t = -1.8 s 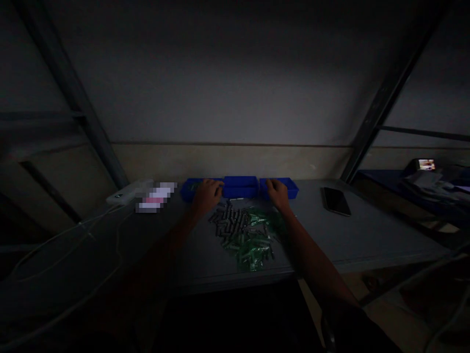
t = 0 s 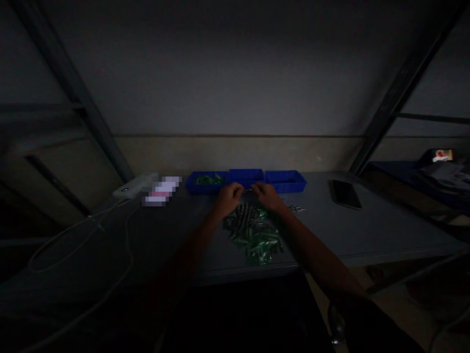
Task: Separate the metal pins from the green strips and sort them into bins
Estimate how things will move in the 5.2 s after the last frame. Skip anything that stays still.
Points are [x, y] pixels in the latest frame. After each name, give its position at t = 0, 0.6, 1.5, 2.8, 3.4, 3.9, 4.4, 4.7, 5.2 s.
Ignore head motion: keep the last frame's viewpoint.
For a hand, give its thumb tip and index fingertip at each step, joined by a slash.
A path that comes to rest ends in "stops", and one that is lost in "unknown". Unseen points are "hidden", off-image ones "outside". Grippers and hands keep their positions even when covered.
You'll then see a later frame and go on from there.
small metal pin: [248, 190] [246, 187] [248, 186] [252, 182] hidden hidden hidden hidden hidden
left hand: [243, 187]/[245, 189] [239, 185]/[240, 194] [242, 187]/[243, 188] [212, 171]/[210, 174] [210, 159]/[210, 163] [221, 176]/[224, 179] [224, 173]/[224, 175] [237, 171]/[237, 174] [243, 179]/[241, 177]
right hand: [252, 185]/[254, 194] [249, 187]/[249, 192] [251, 184]/[251, 193] [251, 182]/[250, 184] [254, 184]/[253, 186] [248, 192]/[248, 194] [248, 192]/[247, 194] [250, 191]/[248, 192] [251, 190]/[250, 191]

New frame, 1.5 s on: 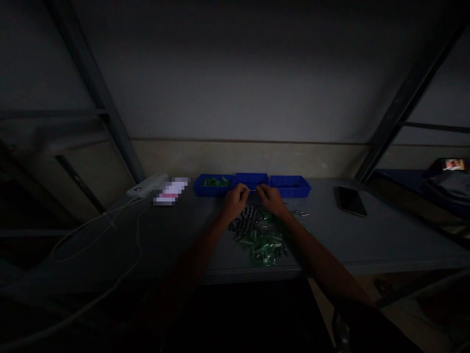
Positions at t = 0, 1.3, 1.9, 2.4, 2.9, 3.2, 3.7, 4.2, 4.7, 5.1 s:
left hand: [248, 191]/[249, 192] [220, 175]/[218, 177] [218, 163]/[217, 167] [227, 180]/[230, 183] [230, 177]/[231, 179] [243, 176]/[243, 178] [249, 183]/[247, 182] [250, 188]/[252, 188] [275, 174]/[275, 171] [268, 178]/[273, 175]
right hand: [256, 188]/[256, 197] [257, 186]/[256, 188] [259, 188]/[258, 190] [254, 196]/[253, 198] [254, 196]/[252, 198] [255, 195]/[254, 196] [257, 194]/[255, 195] [258, 193]/[256, 194] [254, 197]/[253, 198] [282, 190]/[282, 195]

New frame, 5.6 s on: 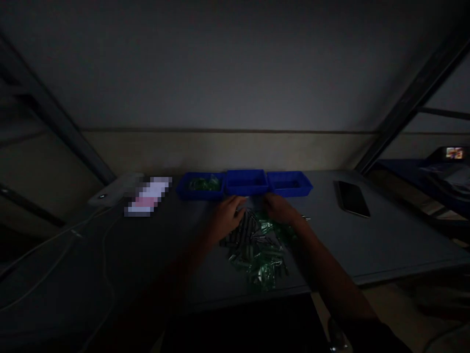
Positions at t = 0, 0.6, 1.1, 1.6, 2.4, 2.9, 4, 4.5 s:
small metal pin: hidden [244, 201] [249, 200] [265, 187] hidden hidden hidden hidden
small metal pin: hidden hidden hidden hidden [238, 205] [235, 205] [237, 201] [251, 185]
left hand: [243, 209]/[247, 204] [240, 202]/[240, 207] [241, 202]/[241, 209] [223, 209]/[233, 203] [232, 203]/[233, 211] [232, 201]/[231, 214] [234, 201]/[236, 204] [229, 207]/[231, 204]
right hand: [264, 205]/[261, 208] [247, 201]/[247, 207] [253, 198]/[257, 207] [264, 187]/[267, 194] [240, 209]/[236, 206] [237, 210]/[239, 212] [237, 204]/[238, 204] [252, 185]/[256, 184]

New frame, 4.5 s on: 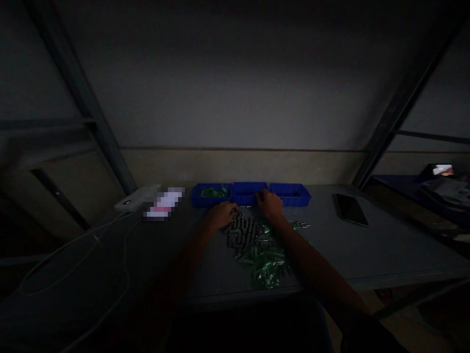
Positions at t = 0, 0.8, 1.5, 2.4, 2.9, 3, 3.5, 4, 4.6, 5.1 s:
small metal pin: hidden [243, 203] [244, 204] [241, 205] [265, 194] [266, 195] hidden hidden hidden hidden
left hand: [236, 214]/[239, 212] [240, 207]/[241, 203] [242, 206]/[242, 205] [238, 204]/[239, 208] [230, 215]/[230, 214] [231, 218]/[228, 216] [237, 207]/[236, 214] [241, 207]/[241, 204] stops
right hand: [257, 194]/[260, 194] [242, 207]/[244, 212] [245, 204]/[245, 209] [243, 207]/[241, 205] [265, 194]/[268, 194] [266, 194]/[268, 194] [245, 210]/[244, 201] [244, 210]/[245, 213] [245, 210]/[246, 212] [244, 207]/[245, 207]

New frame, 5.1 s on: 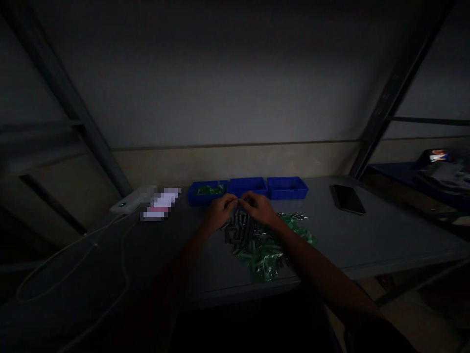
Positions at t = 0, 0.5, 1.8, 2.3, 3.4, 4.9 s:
small metal pin: [239, 200] [241, 200] [241, 200] [243, 203] [261, 188] hidden
left hand: [237, 201]/[239, 201] [240, 202]/[240, 201] [240, 205]/[240, 201] [240, 205]/[241, 204] [239, 213]/[237, 213] [237, 199]/[237, 200]
right hand: [240, 202]/[241, 202] [240, 200]/[243, 207] [242, 199]/[243, 207] [242, 200]/[248, 213] [261, 189]/[263, 188] [239, 205]/[239, 206]

